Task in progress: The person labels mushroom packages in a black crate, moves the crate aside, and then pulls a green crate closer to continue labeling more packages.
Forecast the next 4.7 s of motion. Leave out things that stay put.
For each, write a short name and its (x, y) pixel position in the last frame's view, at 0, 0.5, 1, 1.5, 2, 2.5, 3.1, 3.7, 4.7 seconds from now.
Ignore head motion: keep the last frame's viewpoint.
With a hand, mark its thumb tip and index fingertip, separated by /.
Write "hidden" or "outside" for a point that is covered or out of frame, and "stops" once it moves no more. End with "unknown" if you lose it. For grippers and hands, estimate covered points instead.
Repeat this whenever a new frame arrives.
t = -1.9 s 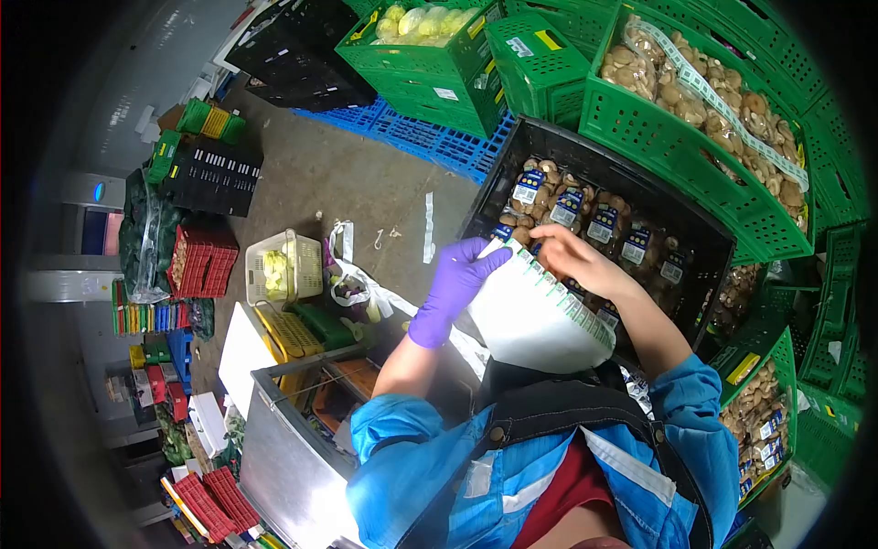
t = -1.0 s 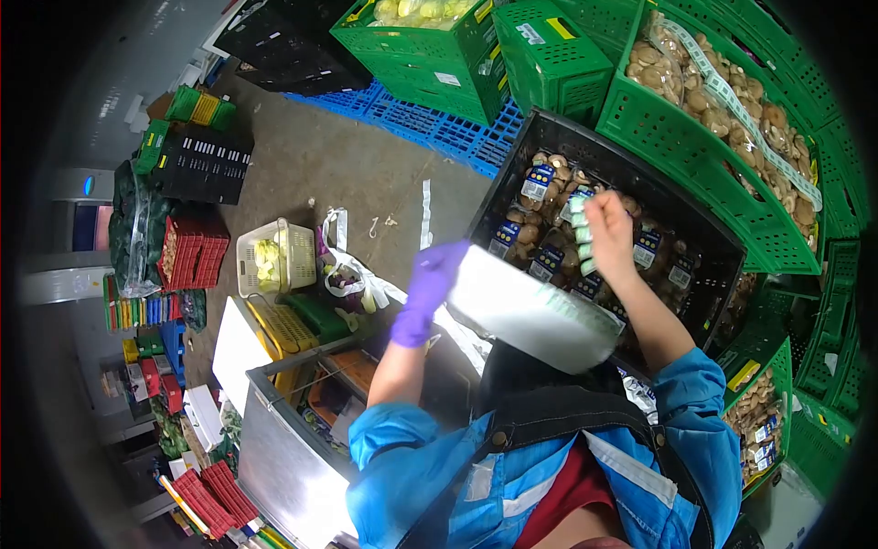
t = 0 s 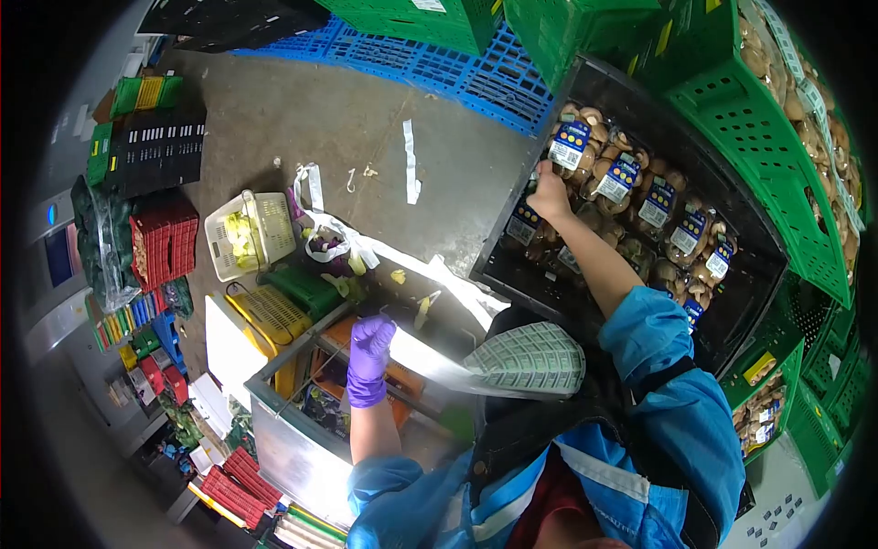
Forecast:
wide sheet of small green stickers: (497, 364) (517, 368) (523, 373) (545, 376) (566, 379) (564, 382) (543, 377) (587, 384) (620, 386)
row of small green stickers: (532, 185) (589, 213) (608, 214) hidden hidden hidden hidden hidden hidden
left hand: (394, 326)/(394, 334) (415, 322)/(416, 325) (414, 328)/(417, 332) (442, 329)/(440, 329) (467, 326)/(463, 329) (466, 334)/(465, 332) (443, 336)/(442, 343) (487, 335)/(479, 341) (536, 336)/(528, 340)
right hand: (530, 191)/(540, 168) (589, 228)/(594, 216) (606, 231)/(618, 208) (627, 257)/(631, 256) (672, 286)/(671, 294) (663, 287)/(671, 289) (565, 286)/(554, 277) (670, 290)/(664, 286) (699, 308)/(697, 305)

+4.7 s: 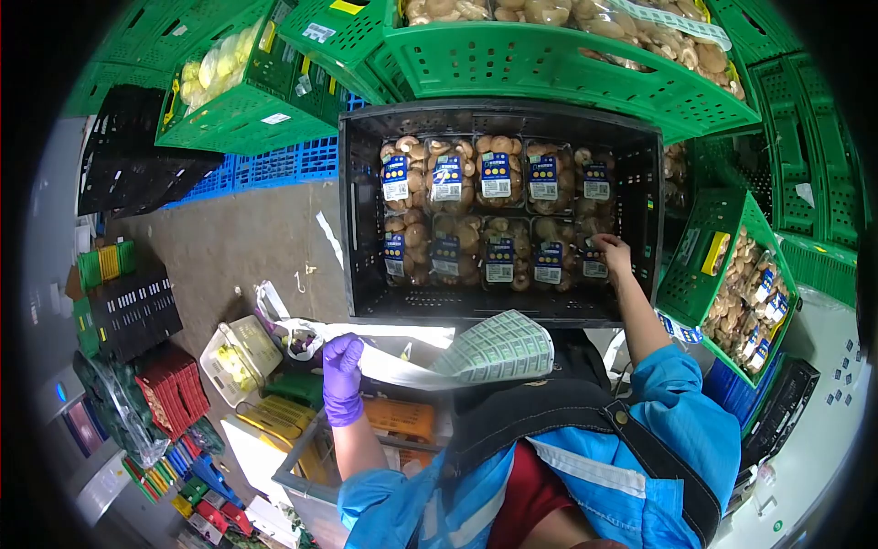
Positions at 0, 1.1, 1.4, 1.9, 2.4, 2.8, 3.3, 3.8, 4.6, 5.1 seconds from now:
wide sheet of small green stickers: (469, 354) (507, 341) (538, 58) hidden outside stops
long strip of QR code labels: (665, 19) (665, 19) (665, 19) (665, 19) outside (599, 52) (475, 428) (452, 350) (450, 326) (427, 303)
left hand: (359, 342)/(363, 348) (297, 292)/(329, 289) (302, 168)/(341, 106) unknown
right hand: (594, 239)/(593, 238) (620, 225)/(591, 246) (794, 365)/(792, 348) unknown

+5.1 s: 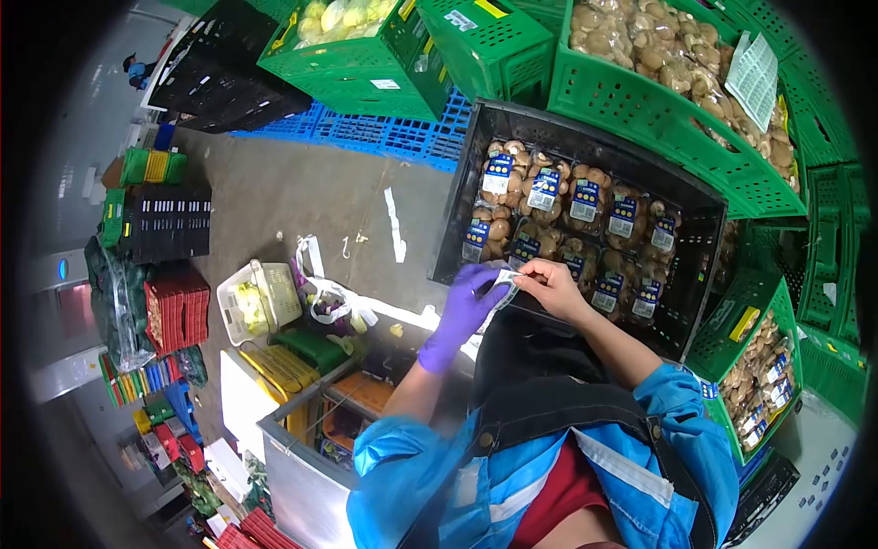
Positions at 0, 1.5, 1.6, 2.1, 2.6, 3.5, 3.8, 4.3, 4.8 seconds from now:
long strip of QR code labels: (499, 291) (508, 264) (507, 266) (510, 267) (534, 274) (580, 285) (590, 288) (600, 295) (590, 298)
left hand: (506, 292)/(507, 271) (524, 235)/(519, 237) (523, 235)/(518, 235) (527, 237)/(530, 228) (563, 236)/(558, 239) (606, 250)/(602, 247) (616, 242)/(612, 241) (626, 256)/(617, 254) (611, 263)/(606, 260)
right hand: (516, 281)/(519, 281) (537, 226)/(536, 233) (554, 212)/(552, 216) (564, 196)/(570, 203) (592, 216)/(591, 218) (650, 215)/(643, 219) (634, 234)/(631, 241) (678, 230)/(677, 237) (673, 232)/(678, 246)

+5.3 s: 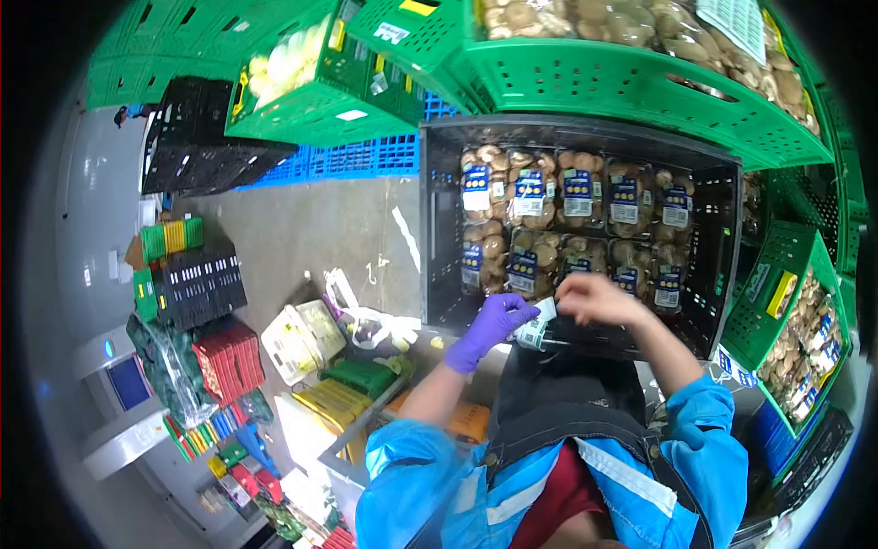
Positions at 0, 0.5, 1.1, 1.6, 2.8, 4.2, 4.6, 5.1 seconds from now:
long strip of QR code labels: (535, 324) (471, 336) (470, 338) (476, 347) (494, 331) (576, 340) (590, 341) (604, 341)
left hand: (533, 312)/(529, 317) (457, 346)/(454, 347) (467, 327)/(480, 316) (452, 377)/(459, 374) (488, 323)/(492, 321) (582, 323)/(580, 318) (588, 327)/(584, 326) (609, 321)/(600, 319)
right hand: (560, 305)/(562, 301) (490, 265)/(494, 272) (482, 324)/(485, 319) (532, 307)/(535, 310) (545, 276)/(549, 280) (596, 330)/(597, 329) (644, 284)/(644, 293) (621, 332)/(619, 337)

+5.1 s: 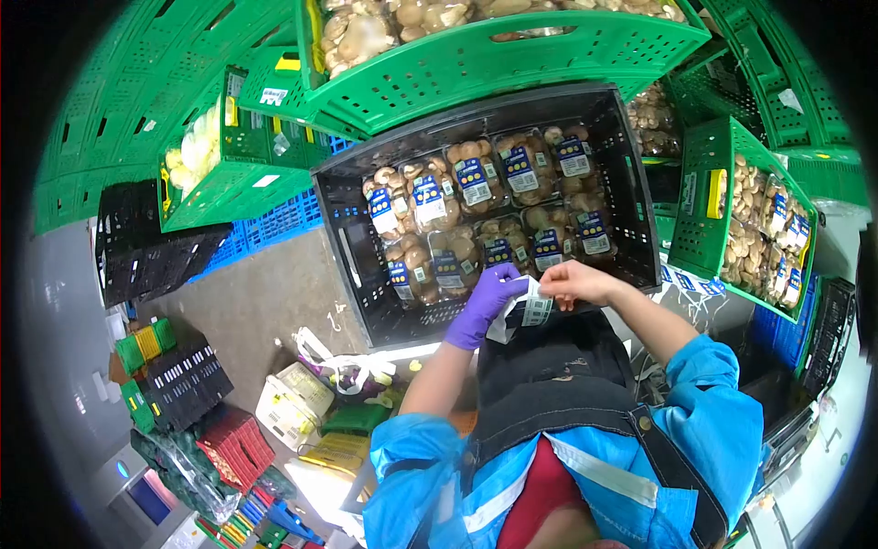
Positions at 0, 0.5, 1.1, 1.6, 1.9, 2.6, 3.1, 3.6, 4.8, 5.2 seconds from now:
long strip of QR code labels: (530, 305) (532, 307) (522, 313) (520, 316) (518, 316) (584, 301) (685, 285) (358, 388) (361, 254) (338, 292)
left hand: (527, 285)/(518, 286) (523, 292)/(510, 296) (512, 301)/(500, 305) (509, 304)/(496, 308) (508, 303)/(495, 309) (574, 289)/(554, 296) (655, 355)/(658, 309) (342, 425)/(331, 410) (342, 265)/(347, 261) (319, 338)/(321, 338)
right hand: (541, 291)/(544, 296) (605, 213)/(609, 219) (605, 215)/(617, 225) (608, 215)/(613, 222) (610, 218)/(613, 226) (589, 341)/(567, 320) (718, 290)/(702, 223) (396, 409)/(398, 416) (351, 267)/(353, 258) (427, 275)/(428, 262)

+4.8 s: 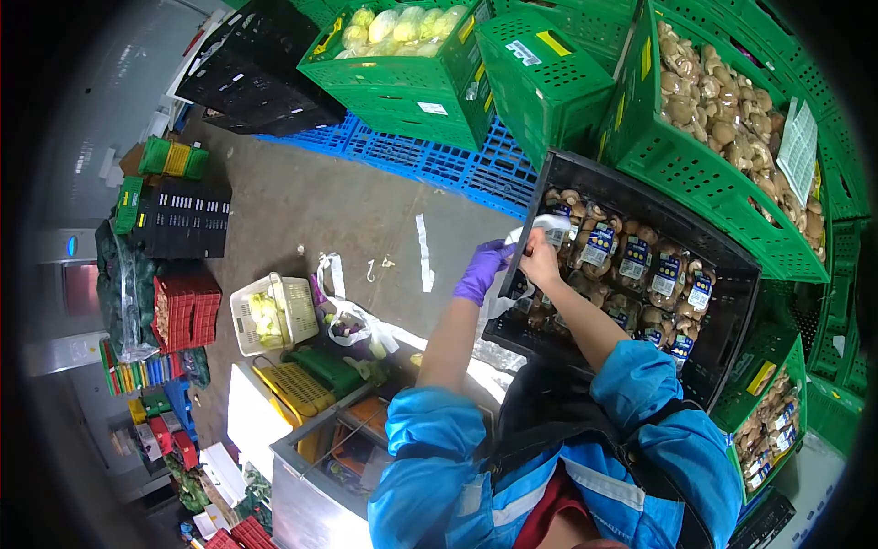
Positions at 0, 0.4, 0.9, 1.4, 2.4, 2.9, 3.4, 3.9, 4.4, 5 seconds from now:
long strip of QR code labels: (528, 247) (480, 261) hidden hidden hidden hidden hidden hidden hidden hidden
mushroom package with blue label: (783, 414) (783, 414) (783, 414) (783, 414) (780, 408) (803, 417) (738, 354) (661, 260) (651, 257) (677, 258)
mushroom package with blue label: (785, 432) (785, 432) (785, 432) (785, 432) (784, 427) (804, 435) (756, 365) (693, 285) (697, 279) (700, 277)
mushroom package with blue label: (789, 441) (789, 441) (789, 441) (789, 441) (791, 434) (811, 441) (762, 324) (719, 285) (712, 290) (712, 290)
left hand: (514, 244)/(510, 242) (428, 288)/(424, 288) (658, 307)/(649, 271) (766, 442)/(777, 430) (777, 417)/(775, 394) (796, 428)/(801, 401) (732, 379)/(727, 342) (669, 273)/(655, 248) (659, 270)/(638, 242) (683, 292)/(690, 252)
right hand: (516, 251)/(523, 245) (596, 310)/(597, 300) (715, 410)/(715, 400) (776, 460)/(772, 461) (786, 436)/(793, 445) (803, 444)/(811, 448) (760, 353)/(782, 338) (713, 292)/(740, 296) (680, 292)/(702, 268) (686, 290)/(707, 268)

